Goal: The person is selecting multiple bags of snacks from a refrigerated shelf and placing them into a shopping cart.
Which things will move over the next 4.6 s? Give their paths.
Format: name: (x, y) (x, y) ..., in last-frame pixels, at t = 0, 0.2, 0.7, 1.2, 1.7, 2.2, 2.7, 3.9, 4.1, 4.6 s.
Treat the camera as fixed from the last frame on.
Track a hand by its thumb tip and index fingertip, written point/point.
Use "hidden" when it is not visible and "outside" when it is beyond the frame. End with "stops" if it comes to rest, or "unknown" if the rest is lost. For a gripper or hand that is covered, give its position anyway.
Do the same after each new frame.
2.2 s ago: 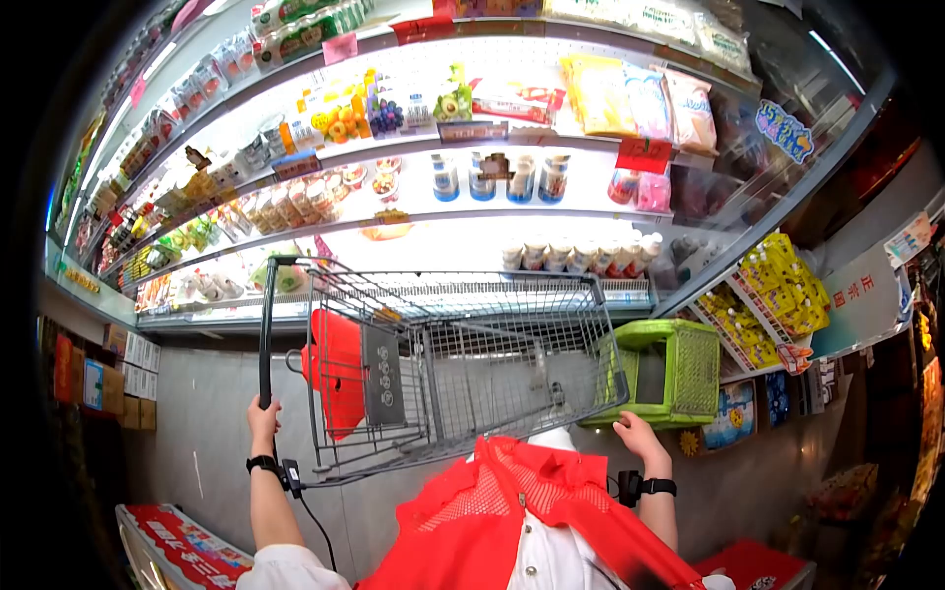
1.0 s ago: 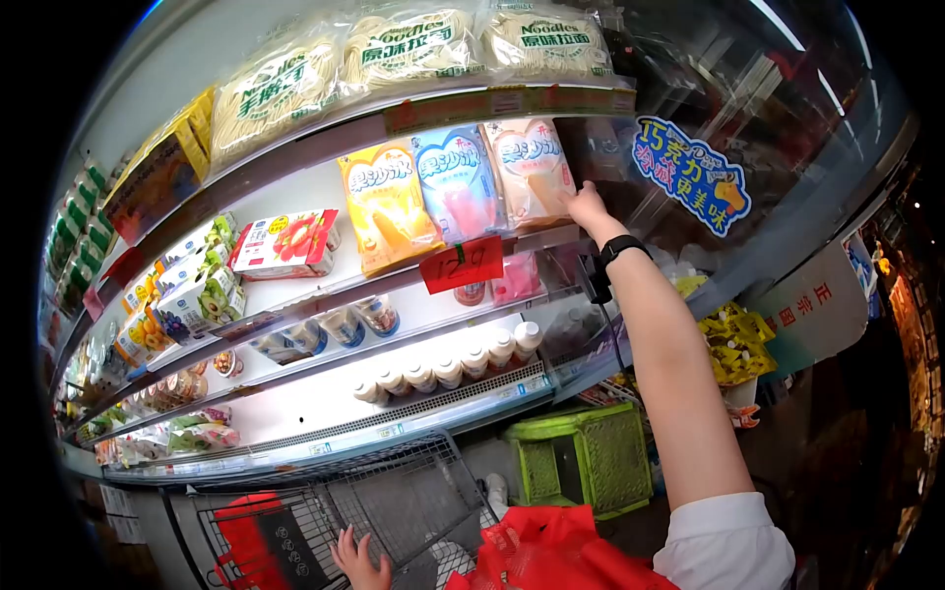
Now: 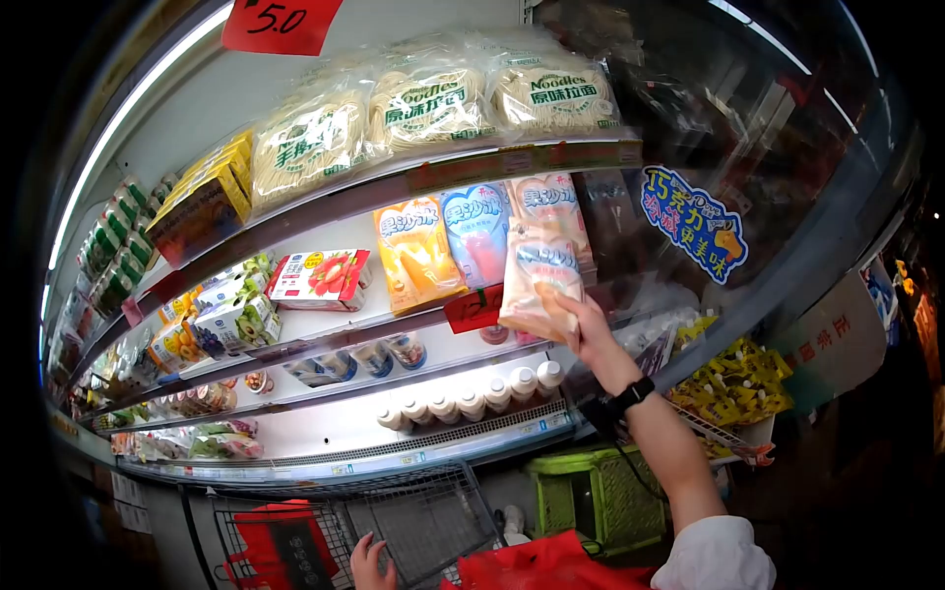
peach-colored ice snack bag: (540, 283) (513, 392) (458, 523) outside outside outside (375, 574) (342, 535) (327, 544) (327, 544)
left hand: (391, 562)/(382, 543) (399, 537)/(393, 519) (453, 547)/(452, 521) outside outside outside (307, 589)/(307, 578) (327, 583)/(330, 575) (301, 574)/(299, 566) (282, 561)/(294, 559)
right hand: (559, 296)/(557, 287) (541, 401)/(533, 386) (491, 538)/(491, 509) outside outside outside (389, 575)/(390, 565) (361, 542)/(361, 531) (387, 547)/(380, 536) (516, 568)/(522, 568)

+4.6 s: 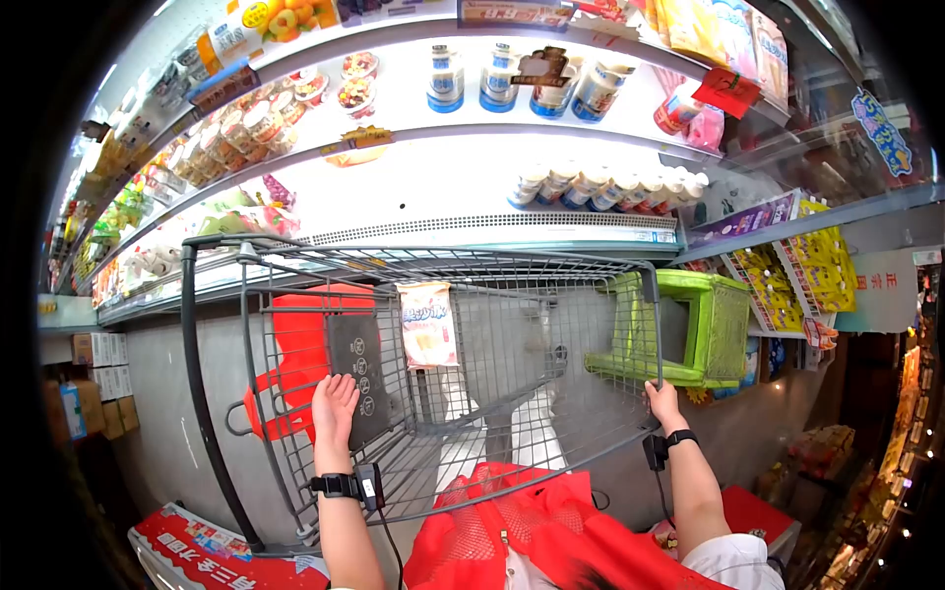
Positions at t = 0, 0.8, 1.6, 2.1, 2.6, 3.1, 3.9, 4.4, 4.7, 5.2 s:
gray wire shopping cart with red seat: (440, 369) (440, 369) (429, 381) (436, 374) (412, 374) (359, 399) (337, 413) (314, 422) (299, 412) (309, 401)
left hand: (324, 373)/(340, 369) (317, 372)/(338, 374) (351, 411)/(353, 396) (417, 380)/(418, 374) (365, 382)/(371, 379) (379, 429)/(380, 421) (405, 492)/(398, 488) (387, 501)/(382, 498) (376, 492)/(374, 489) (382, 478)/(378, 474)
right hand: (645, 381)/(647, 382) (646, 384)/(649, 385) (658, 377)/(676, 353) (663, 384)/(673, 353) (635, 378)/(638, 365) (566, 393)/(574, 376) (532, 393)/(542, 372) (525, 416)/(539, 397) (525, 414)/(537, 386) (529, 386)/(540, 360)

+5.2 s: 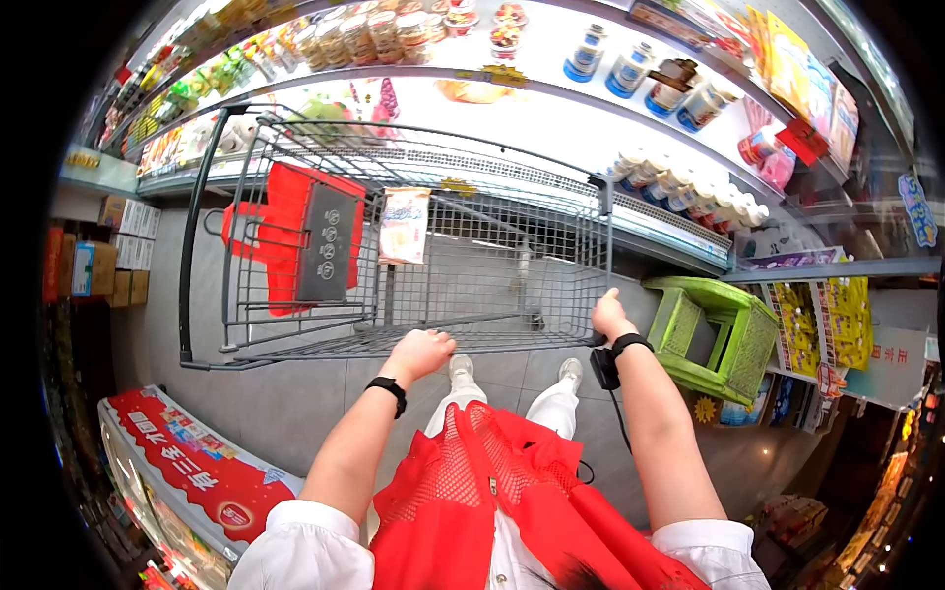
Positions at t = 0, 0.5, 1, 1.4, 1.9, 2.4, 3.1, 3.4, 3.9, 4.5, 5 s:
gray wire shopping cart with red seat: (406, 254) (405, 236) (390, 264) stops
peach-colored ice snack bag: (842, 125) (842, 125) (842, 125) (842, 125) (845, 120) (841, 120) (863, 137) (823, 146) (753, 241) (528, 472) (418, 338)
left hand: (446, 352)/(443, 347) (443, 321)/(440, 318) (516, 326)/(505, 292) (562, 186)/(573, 167) (804, 103)/(810, 101) (853, 126)/(842, 118) (868, 130)/(861, 127) (829, 152)/(815, 141) (743, 248)/(729, 229) (527, 494)/(517, 474) (390, 364)/(407, 360)
right hand: (598, 310)/(611, 290) (702, 366)/(704, 362) (747, 416)/(741, 420) (781, 305)/(779, 304) (855, 138)/(863, 136) (844, 128)/(855, 135) (876, 145)/(867, 139) (833, 165)/(823, 153) (773, 267)/(758, 232) (543, 461)/(526, 449) (448, 334)/(437, 345)

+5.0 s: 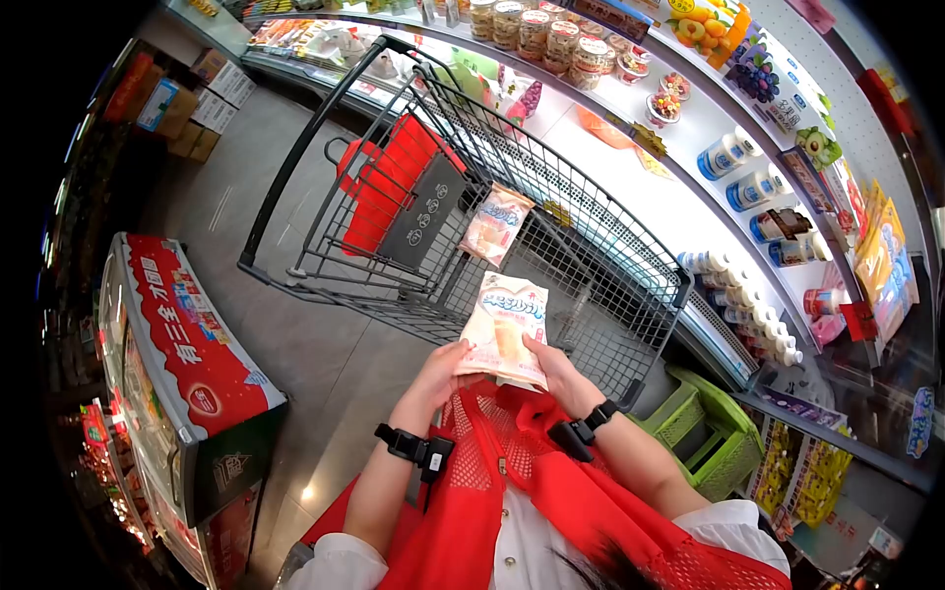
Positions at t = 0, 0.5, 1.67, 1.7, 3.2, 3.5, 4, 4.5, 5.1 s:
peach-colored ice snack bag: (505, 329) (519, 265) (501, 200) stops
blue and pink ice snack bag: (890, 295) (890, 295) (890, 295) (890, 295) (890, 295) (890, 295) (890, 295) (901, 271) (904, 279)
left hand: (467, 338)/(480, 341) (433, 214)/(450, 218) (438, 210)/(451, 215) (438, 209)/(450, 213) (781, 275)/(784, 266) (767, 218)/(769, 212) (756, 189)/(755, 184) (804, 216)/(800, 209) (912, 281)/(907, 271)
right hand: (523, 334)/(507, 337) (524, 267)/(523, 268) (521, 241)/(535, 225) (526, 248)/(540, 232) (700, 538)/(702, 529) (725, 521)/(721, 513) (816, 434)/(814, 429) (902, 288)/(909, 293) (910, 278)/(909, 278)

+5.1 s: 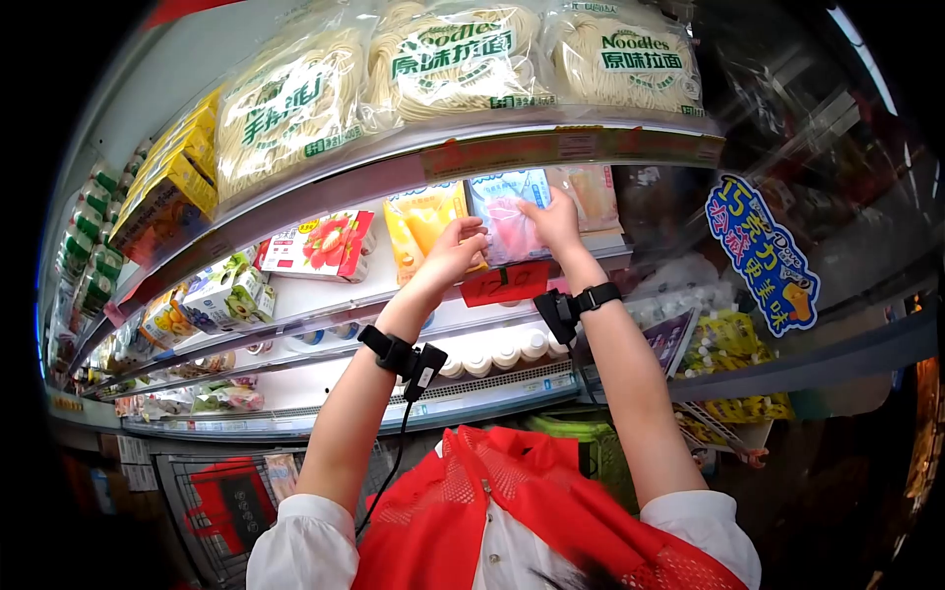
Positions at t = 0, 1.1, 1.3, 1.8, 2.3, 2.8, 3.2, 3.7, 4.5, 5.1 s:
blue and pink ice snack bag: (512, 215) (383, 528) (351, 584) outside outside (301, 586) (293, 524) (293, 485) (280, 490) (280, 490)
left hand: (482, 232)/(481, 222) (369, 504)/(387, 494) (333, 559)/(339, 544) outside outside outside (216, 562)/(206, 554) (225, 543)/(221, 535) (214, 537)/(217, 529) (258, 539)/(260, 526)
right hand: (519, 200)/(526, 193) (405, 517)/(411, 491) (380, 575)/(375, 559) outside outside (307, 589)/(307, 581) (296, 530)/(295, 518) (308, 513)/(306, 503) outside/(360, 581) outside

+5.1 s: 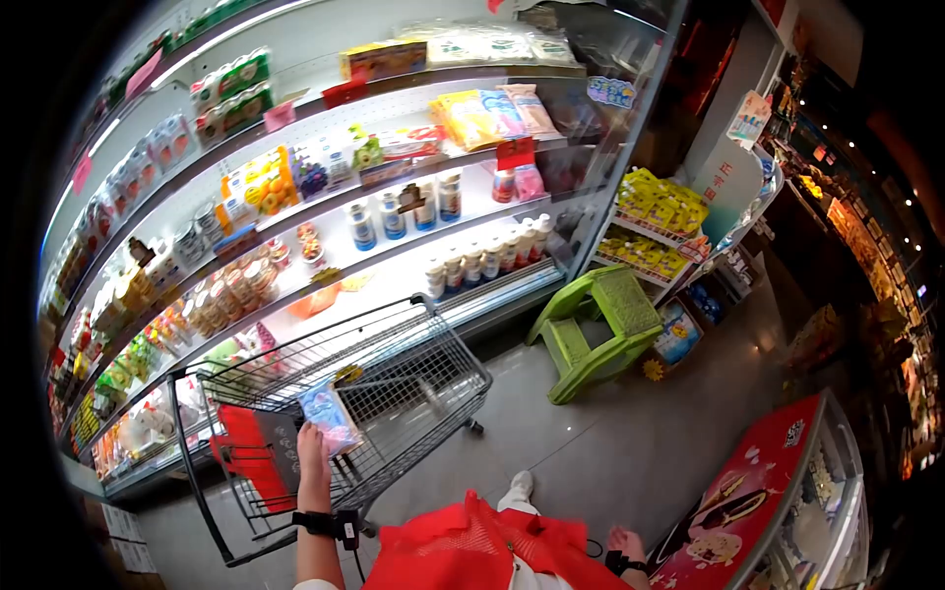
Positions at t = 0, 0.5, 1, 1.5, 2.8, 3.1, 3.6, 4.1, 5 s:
blue and pink ice snack bag: (329, 419) (329, 419) (329, 419) (329, 419) (329, 419) (329, 419) (329, 419) (329, 419) (338, 447)
yellow ice snack bag: (467, 119) (467, 119) (467, 119) (467, 119) (492, 207) (482, 264) (509, 496) (405, 456) (404, 431)
left hand: (319, 416)/(318, 409) (396, 360)/(394, 357) (411, 267)/(408, 269) (395, 253)/(391, 256) (495, 205)/(490, 213) (528, 280)/(506, 279) (527, 514)/(518, 509) (390, 555)/(388, 546) (333, 462)/(323, 459)
right hand: (626, 524)/(622, 521) (667, 452)/(666, 448) (631, 332)/(627, 330) (558, 180)/(553, 179) (512, 192)/(497, 197) (513, 248)/(493, 253) (520, 480)/(503, 494) (403, 447)/(400, 452) (402, 437)/(401, 430)

